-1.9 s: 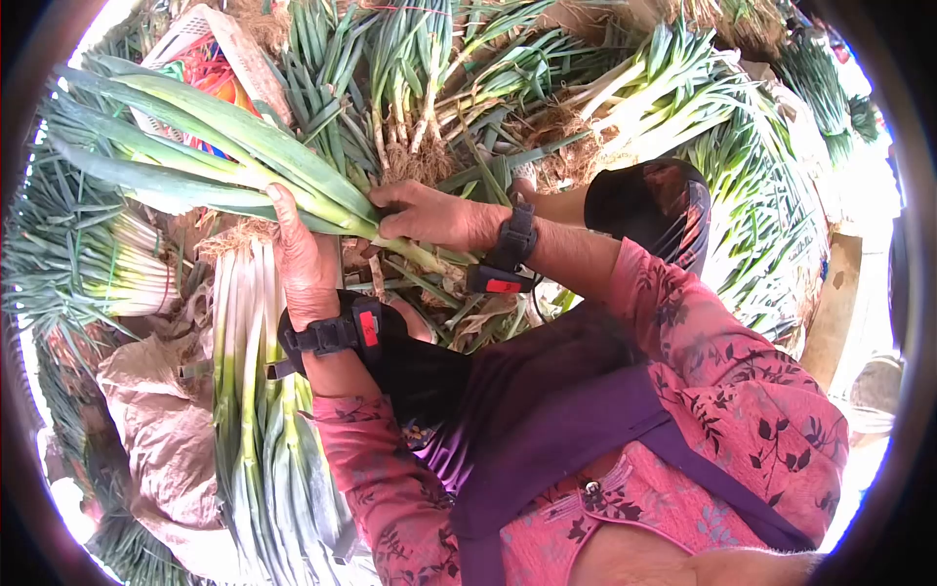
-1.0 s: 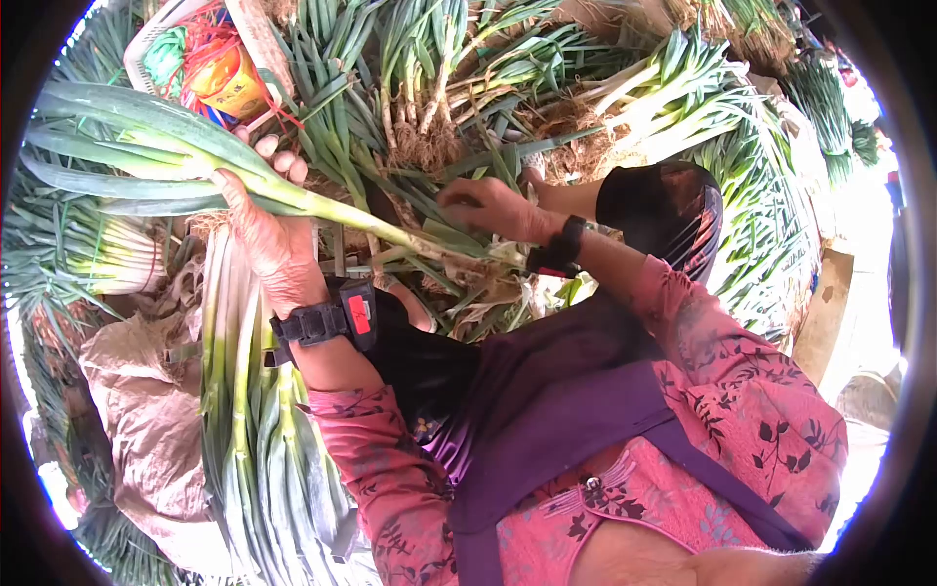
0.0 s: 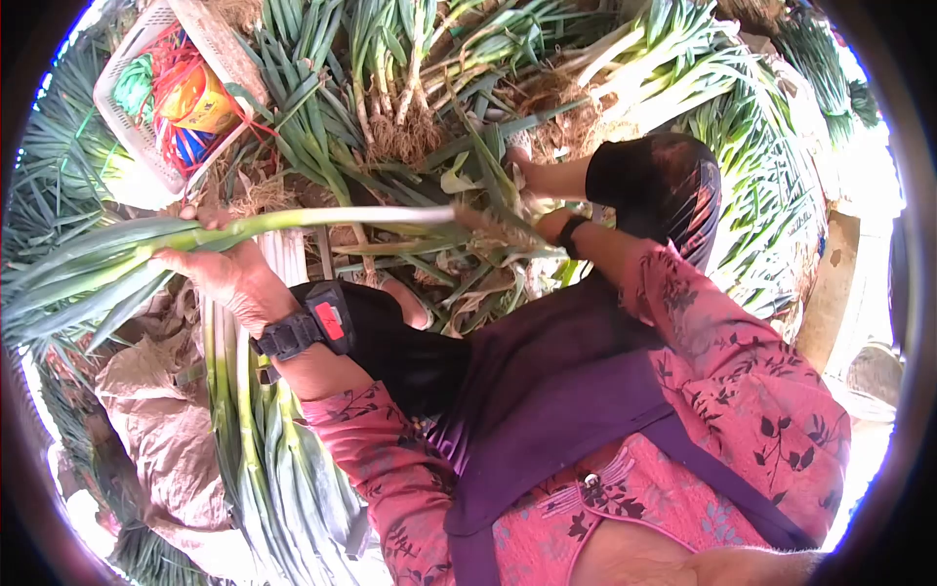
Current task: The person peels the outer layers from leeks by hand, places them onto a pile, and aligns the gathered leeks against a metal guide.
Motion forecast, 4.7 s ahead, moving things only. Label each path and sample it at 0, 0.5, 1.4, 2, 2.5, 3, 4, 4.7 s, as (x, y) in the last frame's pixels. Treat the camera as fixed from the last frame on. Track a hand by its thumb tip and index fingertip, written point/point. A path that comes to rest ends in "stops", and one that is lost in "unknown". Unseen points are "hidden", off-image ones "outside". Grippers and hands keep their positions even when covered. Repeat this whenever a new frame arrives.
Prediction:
leek with green leaves: (227, 234) (233, 246) (430, 26) hidden hidden hidden hidden hidden
leek with green leaves: hidden hidden hidden hidden (415, 46) (385, 77) (295, 39) (255, 157)
left hand: (154, 258)/(173, 214) (150, 272)/(161, 207) (417, 25)/(433, 8) (340, 92)/(328, 80) (290, 111)/(292, 107) (306, 109)/(315, 105) (479, 237)/(471, 220) (258, 167)/(247, 147)
right hand: (527, 227)/(516, 218) (452, 259)/(443, 241) (541, 213)/(526, 200) (724, 116)/(721, 107) (408, 101)/(414, 103) (374, 146)/(366, 158) (429, 200)/(417, 190) (326, 194)/(313, 171)

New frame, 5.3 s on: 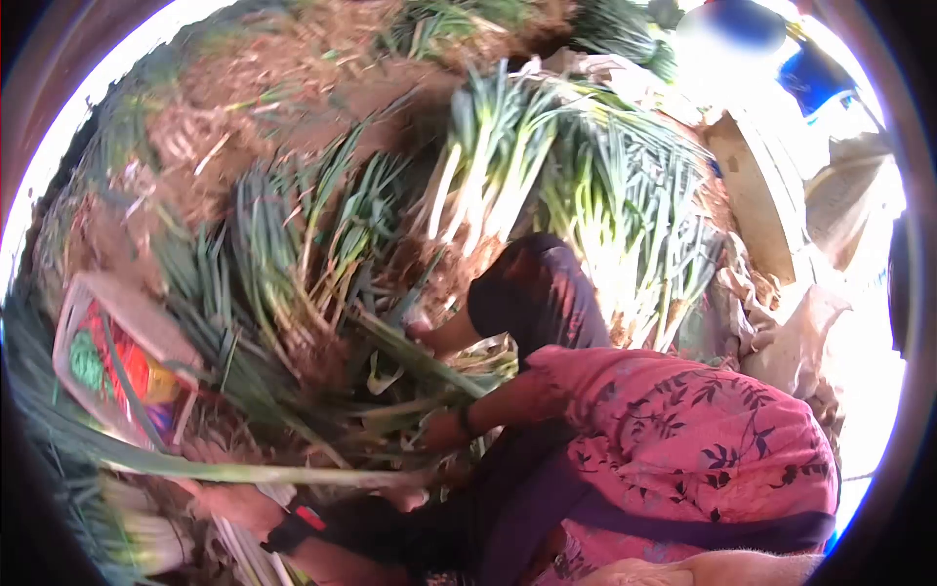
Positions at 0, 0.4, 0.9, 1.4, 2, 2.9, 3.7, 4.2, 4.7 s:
leek with green leaves: (220, 472) (215, 455) (214, 455) (210, 470) (204, 499) (219, 519) (201, 527) outside outside
left hand: (171, 463)/(175, 444) (180, 452)/(177, 427) (186, 448)/(181, 425) (174, 465)/(169, 443) (167, 517)/(160, 488) (165, 541)/(166, 527) (177, 555)/(172, 527) unknown
right hand: (438, 449)/(424, 443) (314, 445)/(303, 429) (293, 458)/(284, 445) (390, 486)/(375, 486) (360, 444)/(343, 433) (409, 415)/(412, 410) (401, 353)/(392, 341) (260, 463)/(236, 464) (262, 543)/(255, 559)

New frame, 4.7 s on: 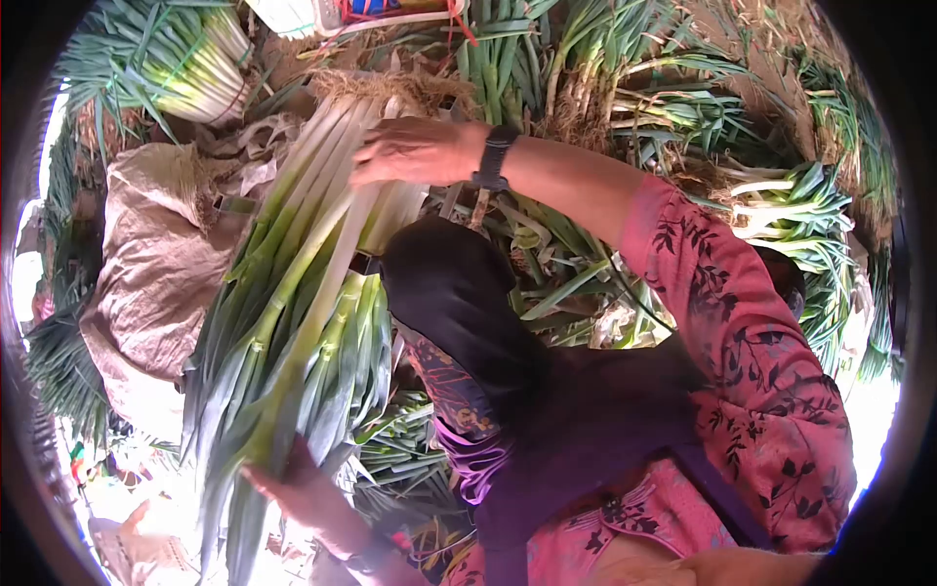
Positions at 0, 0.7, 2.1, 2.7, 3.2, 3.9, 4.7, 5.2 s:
leek with green leaves: (307, 334) (313, 252) (312, 255) (326, 235) hidden hidden hidden hidden
leek with green leaves: hidden hidden hidden hidden (612, 70) (602, 92) (631, 101) (575, 71)
left hand: (273, 458)/(231, 450) (349, 344)/(309, 275) (352, 326)/(335, 273) (367, 324)/(350, 291) (543, 117)/(551, 122) (626, 113)/(623, 121) (611, 91)/(599, 79) (544, 43)/(533, 28)
right hand: (382, 169)/(346, 173) (438, 135)/(429, 132) (426, 135)/(424, 135) (426, 159)/(419, 148) (581, 143)/(579, 140) (564, 158)/(561, 160) (593, 266)/(590, 237) (643, 181)/(627, 183)

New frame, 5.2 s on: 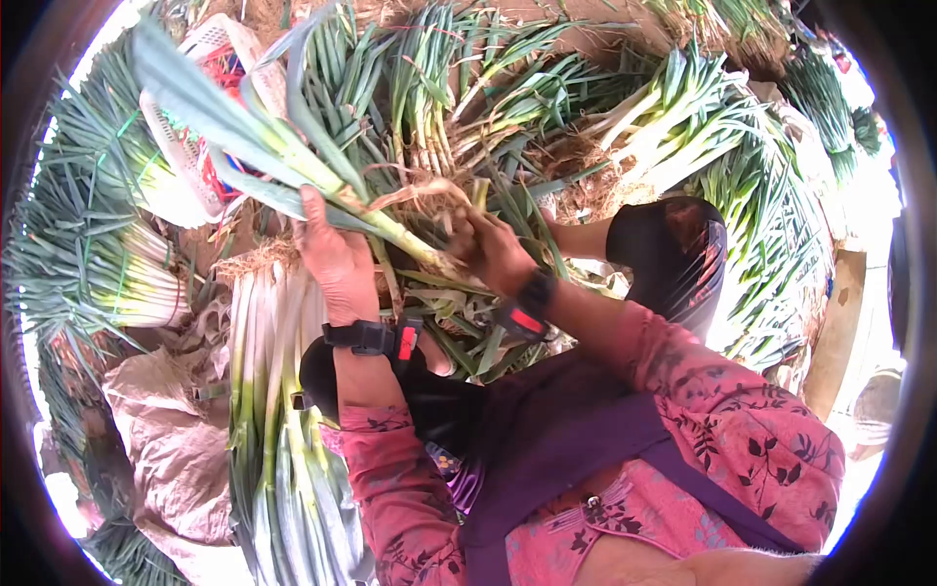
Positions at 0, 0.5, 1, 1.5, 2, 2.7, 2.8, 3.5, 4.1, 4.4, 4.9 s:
leek with green leaves: (340, 193) (317, 201) (363, 201) (397, 161) (394, 126) (428, 57) (427, 57) (259, 223) (303, 233) (300, 207) (316, 189)
outer leek leaf: hidden hidden hidden hidden (334, 222) (529, 342) (508, 351) (368, 324) hidden hidden hidden
left hand: (304, 194)/(303, 177) (279, 202)/(284, 177) (318, 184)/(320, 164) (420, 196)/(382, 159) (424, 190)/(403, 179) (530, 277)/(547, 255) (506, 247)/(519, 236) (205, 214)/(229, 189) (267, 206)/(286, 208) (274, 173)/(291, 166) (261, 166)/(296, 147)
right hand: (464, 223)/(456, 232) (438, 261)/(427, 230) (502, 264)/(490, 248) (466, 300)/(458, 275) (491, 271)/(491, 245) (492, 204)/(488, 191) (493, 215)/(493, 193) (529, 290)/(517, 280) (390, 239)/(387, 218) (381, 251)/(373, 268) (442, 215)/(432, 222)

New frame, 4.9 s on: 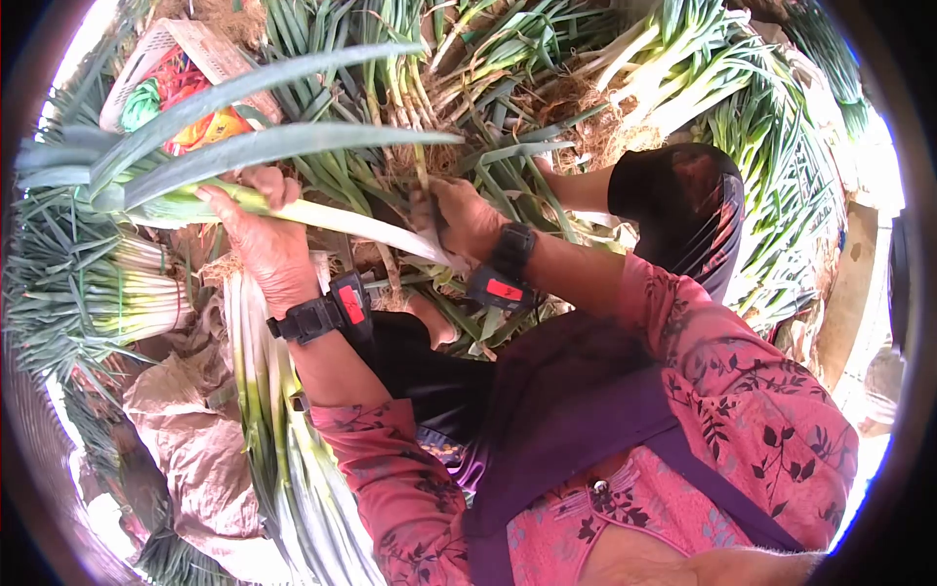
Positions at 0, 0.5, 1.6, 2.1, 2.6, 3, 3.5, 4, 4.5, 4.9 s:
leek with green leaves: (256, 202) (212, 261) (196, 489) (258, 433) (271, 401) hidden hidden hidden hidden hidden
leek with green leaves: hidden hidden hidden hidden hidden hidden (382, 74) (365, 106) (396, 153) (373, 152)
left hand: (191, 194)/(231, 155) (165, 240)/(194, 230) (178, 533)/(177, 513) (261, 457)/(249, 443) (319, 428)/(283, 412) (323, 423)/(280, 398) (337, 366)/(328, 358) (416, 282)/(439, 271) (325, 311)/(333, 304) (324, 173)/(316, 147)
right hand: (419, 187)/(408, 196) (471, 225)/(464, 216) (218, 369)/(197, 370) (266, 271)/(259, 276) (292, 303)/(273, 309) (284, 307)/(279, 305) (401, 126)/(407, 128) (368, 150)/(368, 155) (414, 245)/(417, 262) (466, 308)/(452, 292)

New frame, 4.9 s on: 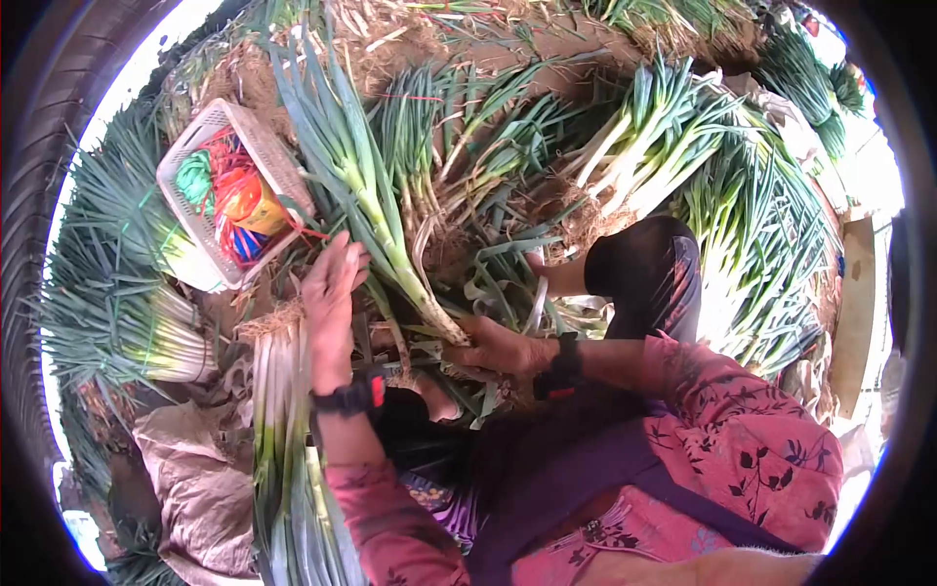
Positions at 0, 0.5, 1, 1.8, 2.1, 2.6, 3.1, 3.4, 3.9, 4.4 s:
leek with green leaves: (384, 242) (331, 228) (325, 241) (291, 253) (285, 232) (294, 213) (386, 119) (397, 120) (307, 165) (321, 268)
outer leek leaf: hidden hidden hidden hidden (252, 271) (243, 233) (348, 341) hidden hidden hidden
left hand: (351, 252)/(346, 235) (333, 246)/(324, 231) (316, 248)/(306, 234) (291, 273)/(293, 252) (329, 280)/(317, 274) (361, 257)/(342, 256) (438, 324)/(438, 312) (408, 275)/(424, 281) (428, 249)/(426, 240) (284, 259)/(327, 242)
right hand: (445, 354)/(437, 345) (390, 288)/(390, 282) (430, 249)/(422, 250) (431, 359)/(411, 340) (430, 350)/(426, 332) (453, 340)/(451, 310) (464, 265)/(445, 242) (471, 289)/(455, 270) (455, 296)/(454, 268) (407, 318)/(389, 316)

